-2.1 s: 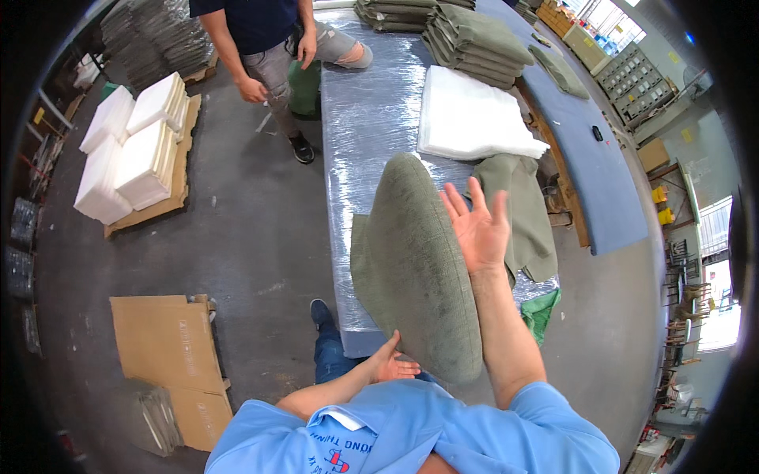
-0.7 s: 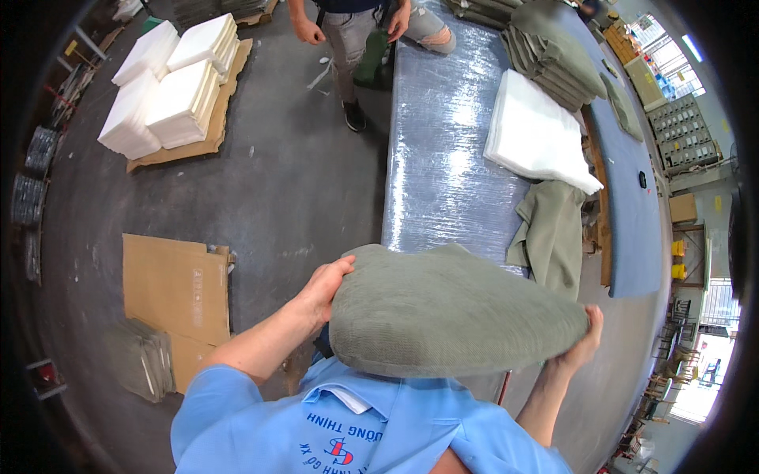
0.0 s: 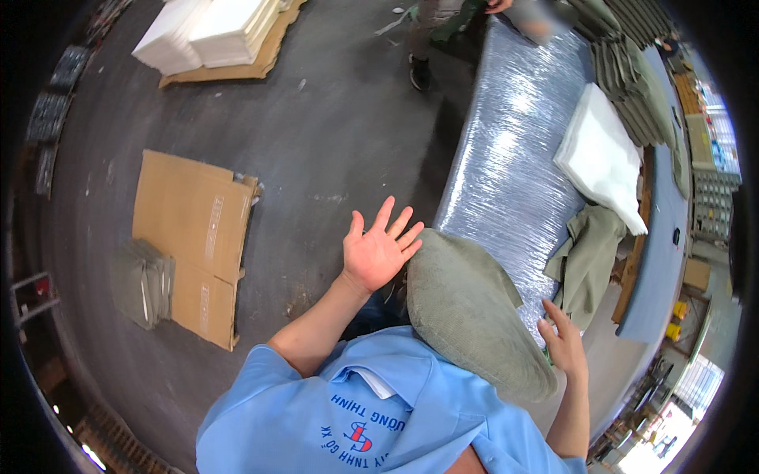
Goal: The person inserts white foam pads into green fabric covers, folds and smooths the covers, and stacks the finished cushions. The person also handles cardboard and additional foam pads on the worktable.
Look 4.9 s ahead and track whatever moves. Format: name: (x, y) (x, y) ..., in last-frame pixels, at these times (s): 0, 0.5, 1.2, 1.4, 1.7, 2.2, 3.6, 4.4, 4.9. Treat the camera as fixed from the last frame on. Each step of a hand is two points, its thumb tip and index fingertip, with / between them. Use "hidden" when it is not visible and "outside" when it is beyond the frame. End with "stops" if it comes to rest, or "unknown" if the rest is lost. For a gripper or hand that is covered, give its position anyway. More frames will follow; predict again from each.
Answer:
green fabric-covered cushion: (472, 310) (477, 289) (474, 311) (469, 306) (470, 304) (473, 307) (456, 325) (432, 342) (424, 348)
left hand: (355, 209)/(394, 198) (409, 240)/(415, 238) (395, 262)/(407, 259) (389, 264)/(400, 262) (391, 265)/(402, 266) (396, 255)/(406, 256) (376, 251)/(398, 254) (432, 265)/(433, 253) (443, 253)/(441, 248)
right hand: (541, 323)/(547, 302) (425, 221)/(428, 211) (405, 237)/(419, 249) (401, 241)/(417, 241) (397, 239)/(408, 239) (398, 240)/(406, 238) (392, 235)/(399, 233) (457, 268)/(459, 263) (467, 268)/(470, 267)

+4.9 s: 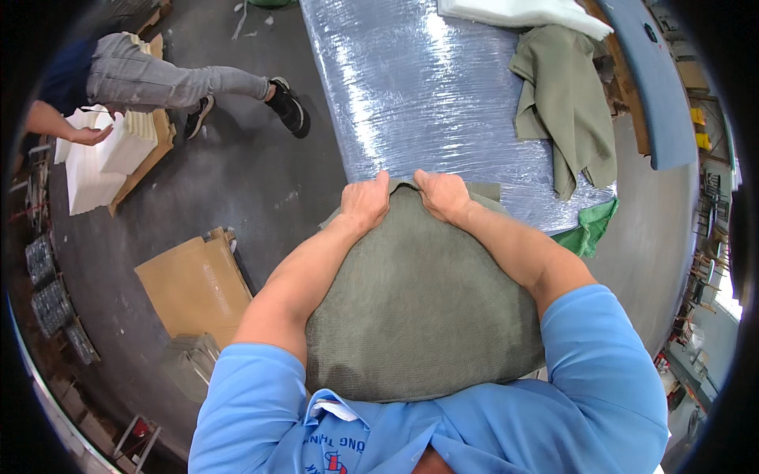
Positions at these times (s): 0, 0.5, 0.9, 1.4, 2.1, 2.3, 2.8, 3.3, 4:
green fabric-covered cushion: (421, 302) (437, 293) (433, 300) (476, 294) (430, 249) (427, 229) (463, 237) (489, 293) (432, 363)
left hand: (381, 190)/(377, 186) (379, 186)/(372, 178) (379, 189)/(372, 180) (261, 297)/(304, 293) (246, 249)/(297, 248) (262, 233)/(301, 225) (343, 347)/(362, 270) (475, 315)/(492, 267) (210, 224)/(244, 138)
right hand: (421, 188)/(425, 184) (431, 193)/(443, 189) (435, 190)/(449, 188) (609, 258)/(564, 267) (543, 181)/(510, 197) (537, 180)/(511, 177) (586, 163)/(553, 130) (520, 306)/(571, 270) (476, 414)/(495, 357)

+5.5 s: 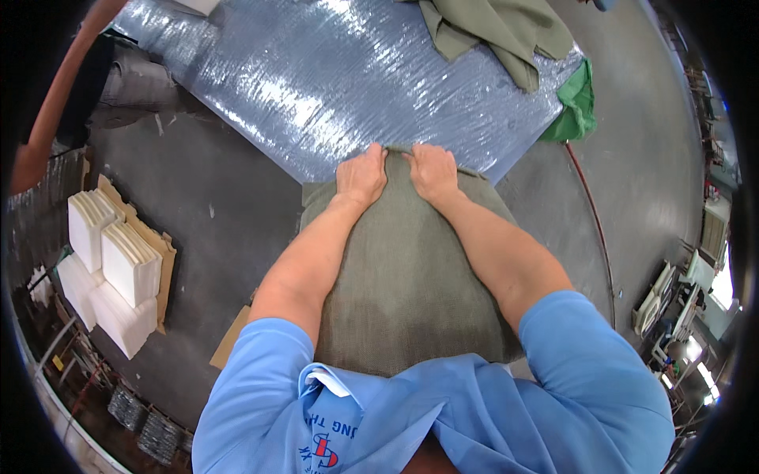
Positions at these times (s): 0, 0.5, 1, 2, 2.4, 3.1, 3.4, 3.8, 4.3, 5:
green fabric-covered cushion: (409, 273) (410, 267) (420, 259) (416, 231) (400, 210) (454, 226) (483, 257) (515, 318) (467, 337) (475, 229)
left hand: (386, 153)/(376, 156) (374, 162)/(354, 168) (323, 233)/(319, 202) (222, 242)/(263, 226) (235, 231)/(250, 213) (117, 75)/(258, 16) unknown
right hand: (405, 155)/(415, 157) (420, 153)/(431, 154) (491, 198)/(488, 161) (602, 201)/(549, 191) (565, 178)/(527, 164) (563, 278)/(543, 268) (517, 287)/(482, 240) (667, 344)/(619, 128) (646, 281)/(543, 81) (520, 168)/(495, 112)

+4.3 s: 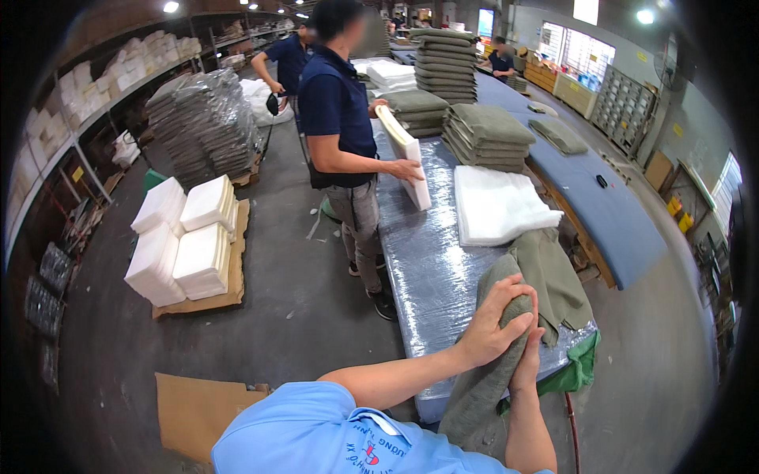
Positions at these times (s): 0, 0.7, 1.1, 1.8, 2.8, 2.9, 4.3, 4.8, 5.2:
green fabric-covered cushion: (492, 361) (497, 358) (516, 345) (490, 345) (494, 337) (491, 335) (493, 324) (501, 326) (500, 335)
left hand: (526, 317)/(529, 289) (519, 310)/(528, 289) (529, 329)/(532, 294) (512, 327)/(511, 297) (524, 254)/(523, 248) (518, 261)/(520, 253) (518, 243)/(516, 248) (527, 222)/(520, 236) (540, 233)/(532, 244)
right hand: (551, 327)/(531, 294) (522, 338)/(520, 324) (540, 355)/(533, 342) (519, 333)/(532, 311) (550, 263)/(538, 269) (546, 265)/(536, 274) (538, 234)/(529, 247) (537, 248)/(527, 254) (543, 262)/(535, 271)

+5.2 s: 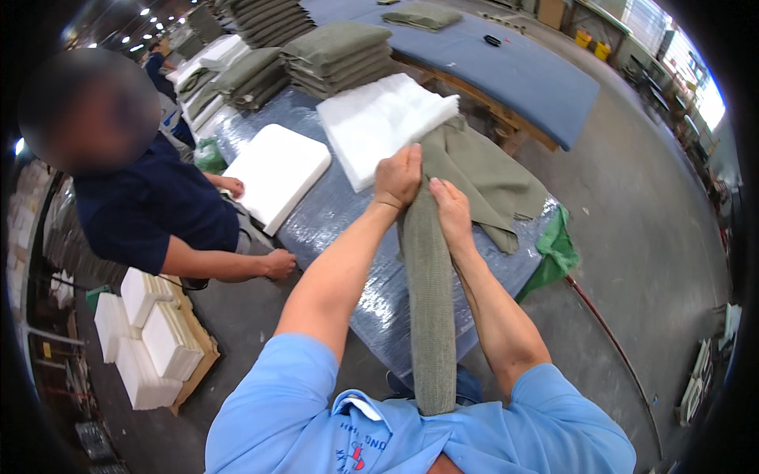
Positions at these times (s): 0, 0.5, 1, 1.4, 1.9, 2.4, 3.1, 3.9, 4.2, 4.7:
green fabric-covered cushion: (429, 296) (424, 298) (412, 290) (393, 274) (414, 302) (404, 302) (392, 323) (390, 307) (401, 304) (405, 309)
left hand: (419, 144)/(415, 162) (448, 171)/(421, 163) (404, 180)/(381, 148) (303, 200)/(293, 186) (307, 317)/(320, 305) (372, 331)/(378, 314) (399, 403)/(382, 376) (414, 395)/(386, 372) (436, 398)/(410, 377) (417, 373)/(383, 323)
right hand: (439, 182)/(434, 197) (435, 160)/(430, 165) (425, 162)/(419, 163) (497, 309)/(477, 314) (533, 211)/(518, 214) (408, 260)/(410, 249) (407, 220)/(390, 219) (382, 211)/(364, 210) (368, 220)/(349, 220) (365, 182)/(353, 188)

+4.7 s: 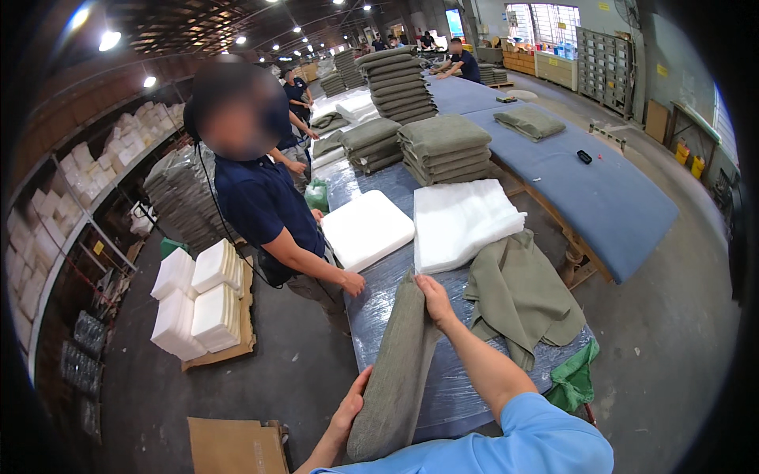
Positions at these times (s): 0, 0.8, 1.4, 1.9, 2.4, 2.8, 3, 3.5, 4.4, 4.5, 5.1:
green fabric-covered cushion: (396, 370) (428, 341) (448, 331) (459, 330) (457, 328) (459, 330) (454, 335) (455, 333) (465, 336) (461, 336) (459, 333)
left hand: (362, 400)/(373, 368) (437, 345)/(415, 310) (464, 339)/(439, 303) (476, 341)/(452, 307) (475, 341)/(450, 306) (478, 317)/(453, 281) (456, 251)/(442, 246) (462, 255)/(469, 248) (468, 242)/(469, 248) (461, 241)/(461, 242) (463, 231)/(457, 239)
right hand: (419, 273)/(414, 274) (449, 248)/(438, 259) (469, 245)/(453, 255) (478, 246)/(462, 254) (475, 246)/(459, 256) (479, 225)/(472, 238) (473, 219)/(472, 237) (480, 222)/(488, 247) (476, 218)/(479, 235) (482, 228)/(474, 241) (472, 245)/(467, 255)

